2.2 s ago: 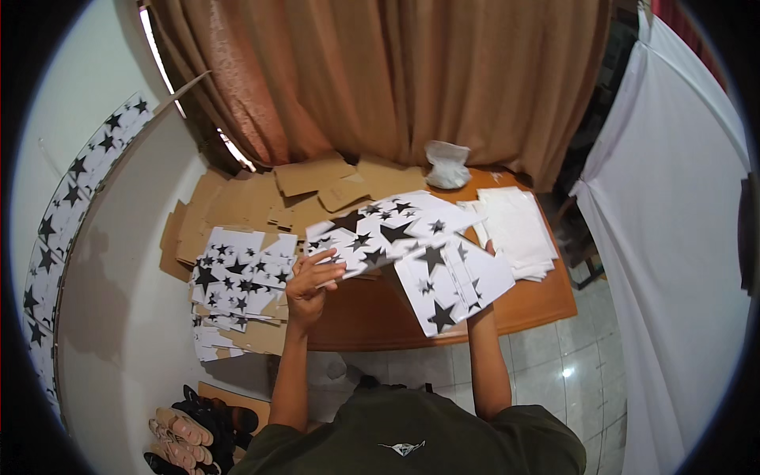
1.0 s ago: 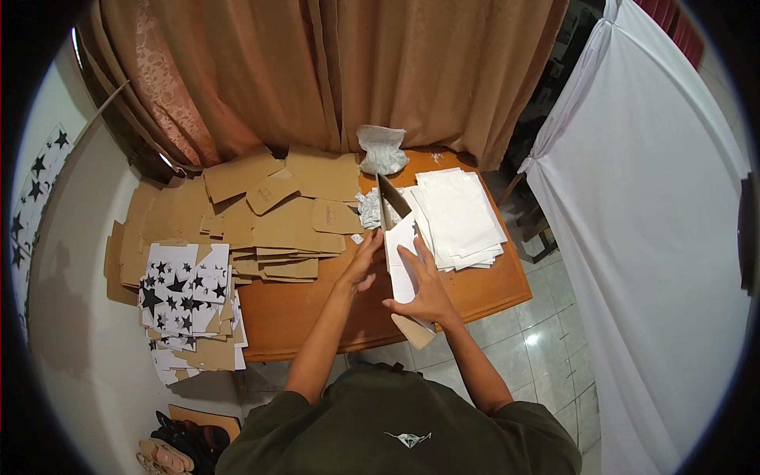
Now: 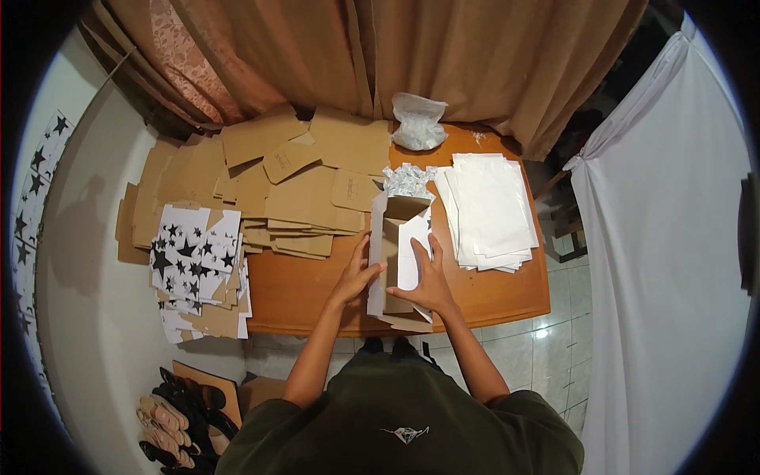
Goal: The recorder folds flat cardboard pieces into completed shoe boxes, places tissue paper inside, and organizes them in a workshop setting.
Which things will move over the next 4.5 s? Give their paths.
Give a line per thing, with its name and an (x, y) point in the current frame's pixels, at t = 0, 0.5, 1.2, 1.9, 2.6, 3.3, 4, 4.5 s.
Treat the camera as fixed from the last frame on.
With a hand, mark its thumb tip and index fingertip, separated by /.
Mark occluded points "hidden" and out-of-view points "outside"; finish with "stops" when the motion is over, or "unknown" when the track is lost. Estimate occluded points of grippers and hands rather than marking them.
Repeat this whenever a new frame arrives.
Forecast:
left hand: (383, 265)/(366, 238) (388, 276)/(368, 245) (395, 278)/(376, 241) (395, 278)/(376, 245) (412, 274)/(391, 242) (409, 279)/(412, 268) (406, 279)/(408, 269) (407, 278)/(404, 247)
right hand: (390, 291)/(415, 239) (390, 295)/(404, 246) (400, 267)/(402, 214) (400, 264)/(413, 205) (413, 314)/(417, 300) (420, 286)/(431, 282) (417, 285)/(436, 269) (424, 282)/(444, 263)

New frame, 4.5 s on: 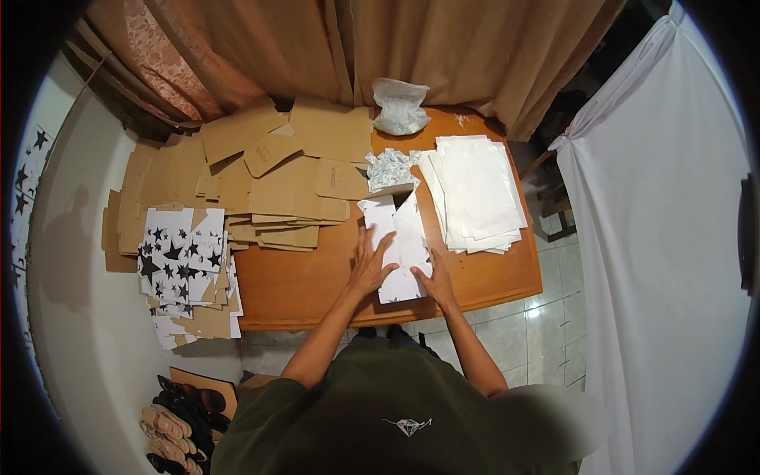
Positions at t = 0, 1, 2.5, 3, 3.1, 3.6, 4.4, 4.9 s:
white shoe box with black stars: (398, 246) (386, 260) (387, 258) (388, 258) (387, 259) (391, 245) (395, 225) (392, 239)
left hand: (395, 265)/(389, 234) (382, 281)/(386, 250) (383, 281)/(386, 257) (384, 282)/(383, 248) (384, 279)/(364, 237) (388, 268)/(356, 229) (379, 268)/(361, 234) (363, 296)/(343, 254)
right hand: (413, 268)/(431, 247) (402, 260)/(423, 233) (404, 238)/(385, 232) (401, 246)/(396, 222) (402, 244)/(417, 221) (412, 232)/(421, 220) (415, 264)/(435, 228) (414, 282)/(428, 251)

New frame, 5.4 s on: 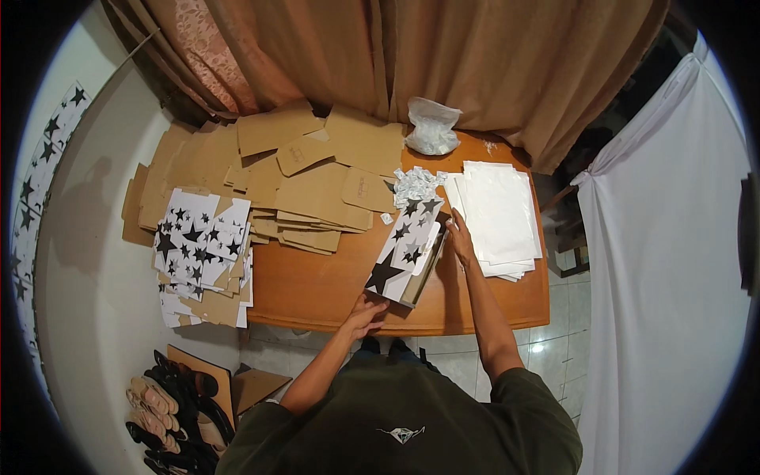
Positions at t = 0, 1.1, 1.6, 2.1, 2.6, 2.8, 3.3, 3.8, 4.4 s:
left hand: (386, 306)/(364, 294) (358, 279)/(355, 263) (356, 248)/(359, 233) (362, 226)/(357, 233) (356, 233)/(353, 235) (347, 255)/(346, 249) (351, 263)/(350, 250) (352, 265)/(351, 254) (355, 277)/(351, 253)
right hand: (446, 223)/(451, 208) (446, 289)/(457, 277) (453, 257)/(456, 241) (448, 233)/(451, 237) (456, 233)/(458, 234) (463, 256)/(465, 248) (447, 263)/(450, 251) (440, 270)/(448, 255) (430, 283)/(448, 256)

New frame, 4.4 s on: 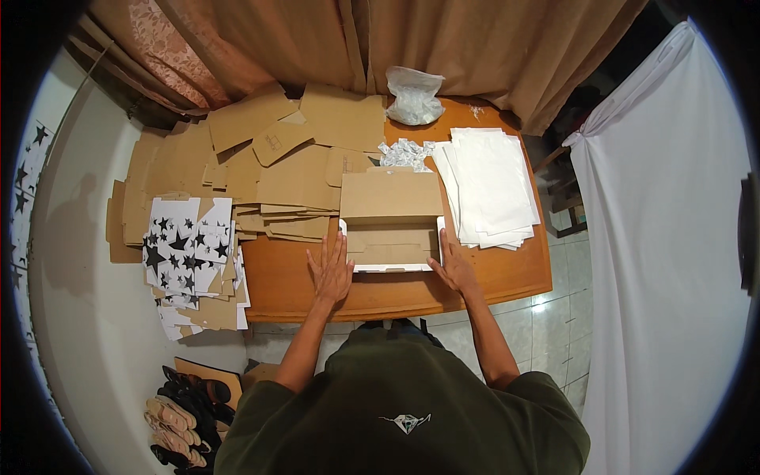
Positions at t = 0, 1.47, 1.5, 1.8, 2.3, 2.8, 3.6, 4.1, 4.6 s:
white tissue paper sheet: (493, 182) (493, 182) (493, 182) (493, 182) (491, 177) (515, 184) (445, 208) (396, 231) (391, 236)
left hand: (351, 262)/(343, 237) (486, 229)/(472, 203) (487, 228)/(475, 206) (488, 227)/(482, 215) (483, 229)/(483, 220) (497, 186)/(501, 182) (358, 216)/(377, 212) (338, 226)/(328, 211) (343, 243)/(327, 227)
right hand: (429, 260)/(446, 230) (507, 235)/(518, 217) (508, 233)/(518, 215) (506, 224)/(511, 206) (501, 226)/(503, 211) (544, 191)/(531, 193) (497, 190)/(489, 179) (455, 229)/(455, 225) (446, 243)/(456, 239)

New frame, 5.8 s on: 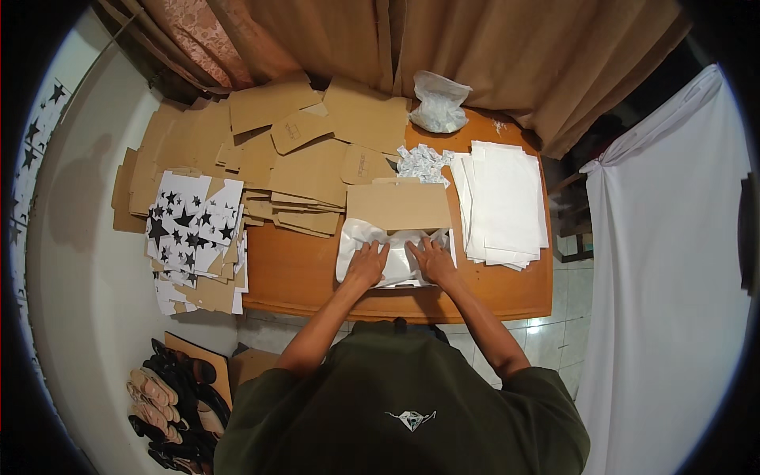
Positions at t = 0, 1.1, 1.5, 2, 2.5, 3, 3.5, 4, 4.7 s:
small silica gel packet: hidden hidden hidden hidden (417, 165) (417, 198) (405, 243) (406, 257) (406, 257)
left hand: (381, 279)/(386, 245) (387, 281)/(389, 254) (409, 199)/(403, 192) (408, 171)/(406, 168) (412, 175)/(410, 166) (413, 202)/(412, 195) (393, 249)/(390, 240) (385, 206)/(374, 173) (386, 196)/(379, 181)
right hand: (422, 259)/(409, 242) (415, 269)/(408, 254) (423, 207)/(425, 192) (418, 175)/(415, 168) (423, 164)/(421, 161) (423, 193)/(422, 193) (415, 245)/(415, 240) (420, 202)/(434, 183) (439, 186)/(447, 182)

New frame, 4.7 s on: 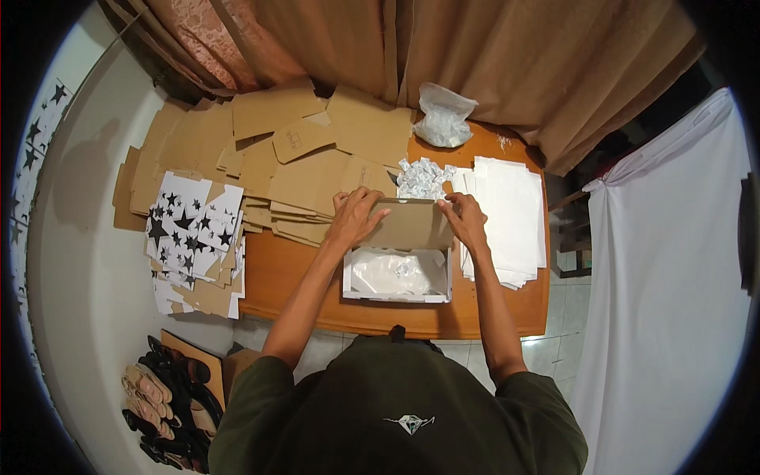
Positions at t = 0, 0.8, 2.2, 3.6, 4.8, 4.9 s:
white shoe box with black stars: (398, 254) (397, 272) stops
left hand: (385, 212)/(380, 196) (379, 293)/(382, 280) (332, 245)/(325, 233) (377, 293)/(385, 281) (387, 297)/(387, 290) (387, 296)/(387, 290)
right hand: (440, 203)/(448, 200) (414, 292)/(411, 276) (461, 258)/(470, 246) (412, 295)/(410, 285) (407, 303)/(401, 293) (407, 303)/(400, 293)

